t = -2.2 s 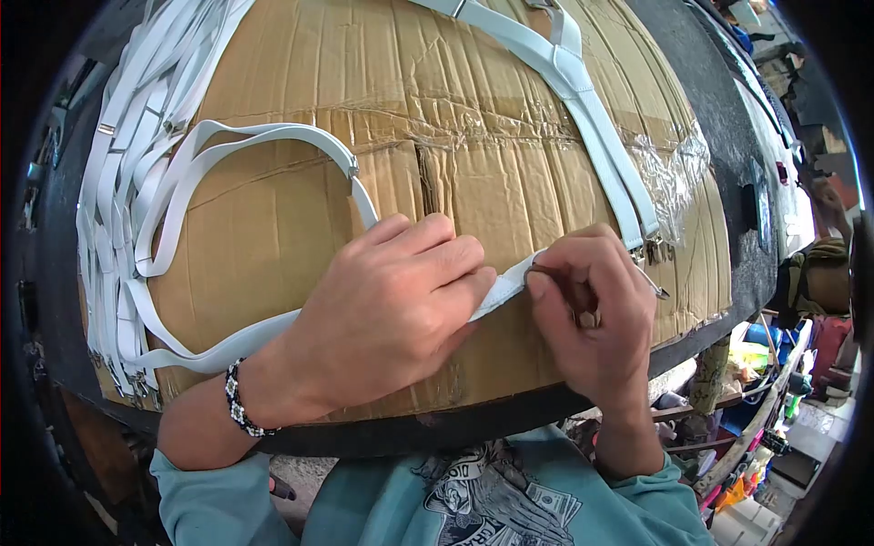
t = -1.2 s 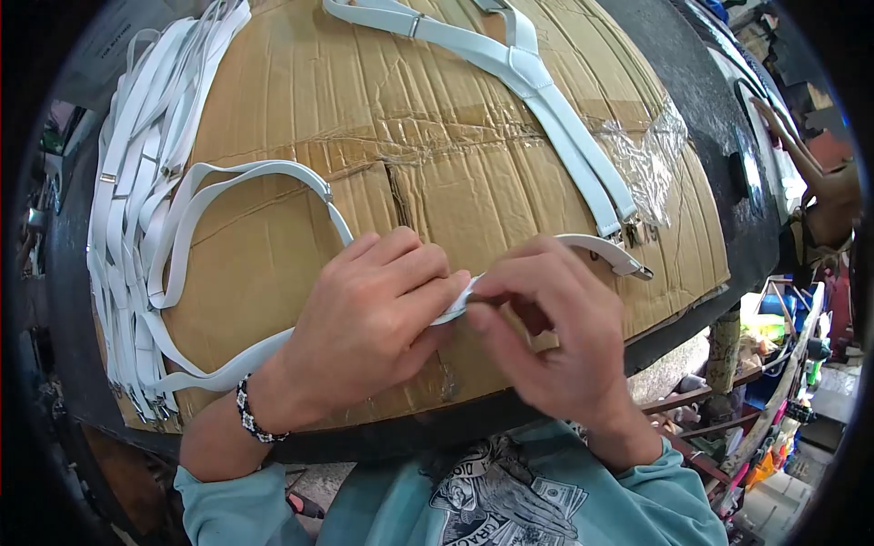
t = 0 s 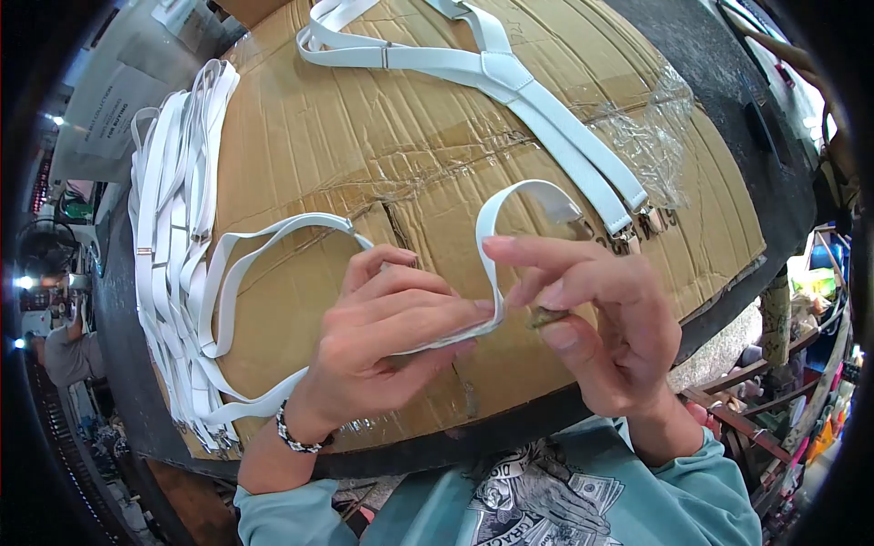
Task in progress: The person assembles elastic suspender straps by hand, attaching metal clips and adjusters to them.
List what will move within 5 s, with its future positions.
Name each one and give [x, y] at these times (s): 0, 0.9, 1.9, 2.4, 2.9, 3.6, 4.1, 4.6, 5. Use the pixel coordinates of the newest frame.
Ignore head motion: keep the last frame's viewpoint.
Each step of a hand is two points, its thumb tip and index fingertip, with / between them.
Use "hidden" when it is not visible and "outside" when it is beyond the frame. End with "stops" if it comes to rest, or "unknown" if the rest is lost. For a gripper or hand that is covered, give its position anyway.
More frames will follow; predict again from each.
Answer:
white elastic suspenders with metal clips: [478, 328] [476, 309] [472, 315] [472, 313] [470, 311] [472, 313] [474, 320] [473, 317] [458, 304]
small brass-coloured hand tool: [549, 317] [545, 289] [500, 317] [495, 315] [499, 319] [503, 324] [489, 339] [489, 333] [515, 299]
left hand: [460, 347]/[474, 308] [456, 328]/[471, 298] [447, 335]/[463, 314] [444, 337]/[460, 315] [442, 329]/[454, 313] [446, 326]/[458, 311] [438, 334]/[464, 319] [438, 331]/[460, 319] [442, 320]/[442, 300]
right hand: [544, 319]/[555, 286] [546, 296]/[547, 265] [499, 323]/[499, 304] [493, 323]/[491, 304] [505, 321]/[497, 306] [504, 329]/[495, 311] [494, 345]/[483, 326] [499, 334]/[491, 316] [517, 309]/[520, 289]

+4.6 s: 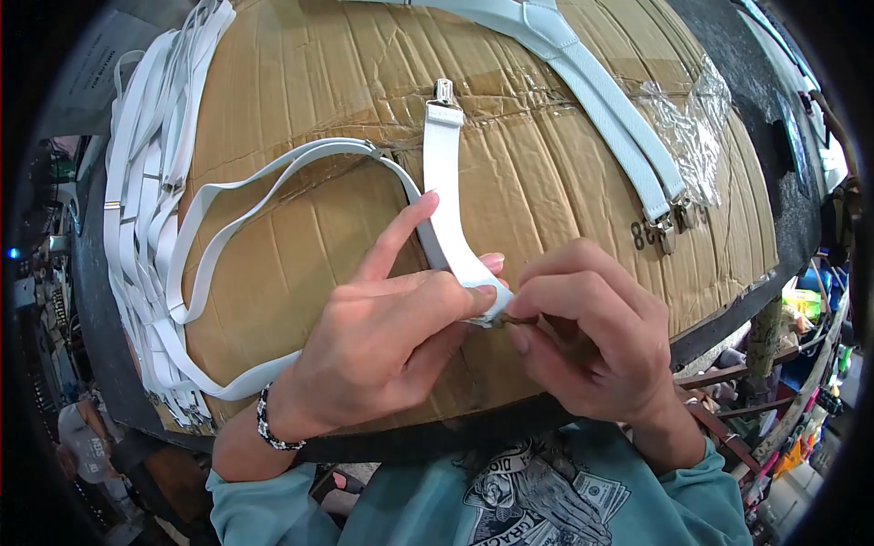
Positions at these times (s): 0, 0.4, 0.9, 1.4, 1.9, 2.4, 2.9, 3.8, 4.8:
white elastic suspenders with metal clips: [496, 299] [480, 282] [481, 273] [474, 284] [482, 287] [479, 288] [477, 291] [491, 312] [488, 316]
small brass-coloured hand tool: [516, 321] [551, 284] [548, 280] [505, 283] [536, 289] [541, 288] [530, 286] hidden [556, 290]
left hand: [449, 312]/[484, 302] [456, 299]/[464, 277] [454, 294]/[481, 251] [463, 304]/[484, 266] [467, 305]/[485, 276] [463, 301]/[477, 273] [461, 304]/[479, 276] [462, 318]/[496, 293] [448, 324]/[493, 300]
right hand: [525, 322]/[524, 302] [549, 294]/[561, 273] [555, 293]/[561, 270] [519, 291]/[523, 268] [536, 302]/[543, 280] [543, 301]/[549, 280] [533, 299]/[541, 276] [527, 319]/[521, 301] [556, 297]/[562, 276]

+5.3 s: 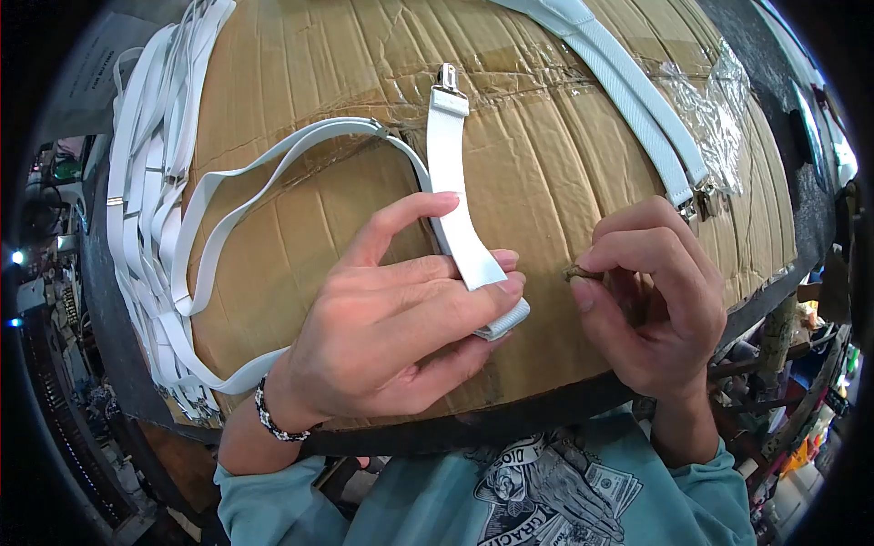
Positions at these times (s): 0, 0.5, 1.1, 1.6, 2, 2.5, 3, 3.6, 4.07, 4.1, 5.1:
white elastic suspenders with metal clips: [505, 318] [504, 319] [443, 263] [459, 251] [462, 247] [462, 291] [477, 315] [466, 297] [447, 300] [441, 301] [453, 352]
small brass-coloured hand tool: [582, 273] [581, 270] [580, 269] [581, 263] [581, 262] [576, 269] [520, 313] [541, 301] [557, 291] [556, 292] [572, 303]
left hand: [473, 322]/[513, 298] [475, 327]/[514, 299] [428, 281]/[454, 219] [455, 279]/[479, 199] [457, 279]/[479, 208] [447, 302]/[485, 277] [459, 313]/[484, 292] [456, 303]/[483, 283] [431, 297]/[460, 247] [421, 294]/[457, 243] [410, 345]/[450, 229]
right hand: [582, 278]/[592, 257] [584, 274]/[592, 255] [583, 277]/[593, 256] [585, 270]/[594, 255] [585, 270]/[594, 251] [580, 282]/[590, 260] [525, 315]/[526, 295] [529, 302]/[531, 284] [558, 300]/[578, 280] [558, 301]/[578, 281] [582, 313]/[590, 278]

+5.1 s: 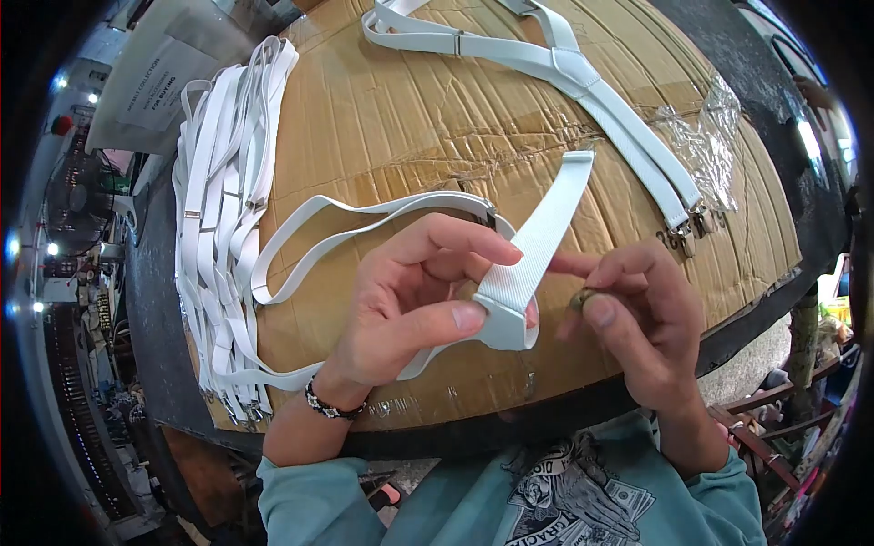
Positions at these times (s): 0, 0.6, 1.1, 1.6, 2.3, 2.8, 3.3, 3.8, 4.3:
white elastic suspenders with metal clips: [503, 322] [523, 274] [494, 251] [517, 297] [522, 297] [521, 321] [542, 328] [548, 339] [552, 341]
small brass-coloured hand tool: [584, 298] [699, 304] [527, 385] [503, 378] [582, 317] [523, 318] [587, 306] [576, 324] hidden
left hand: [475, 315]/[500, 244] [493, 291]/[508, 245] [459, 270]/[496, 195] [478, 315]/[540, 263] [512, 329]/[533, 287] [504, 327]/[535, 291] [503, 334]/[550, 303] [506, 338]/[554, 311] [508, 346]/[559, 307]
right hand: [592, 305]/[597, 279] [724, 307]/[697, 267] [546, 382]/[536, 364] [515, 377]/[506, 361] [578, 325]/[582, 303] [535, 323]/[535, 299] [591, 311]/[581, 290] [590, 338]/[579, 316] [588, 341]/[580, 329]

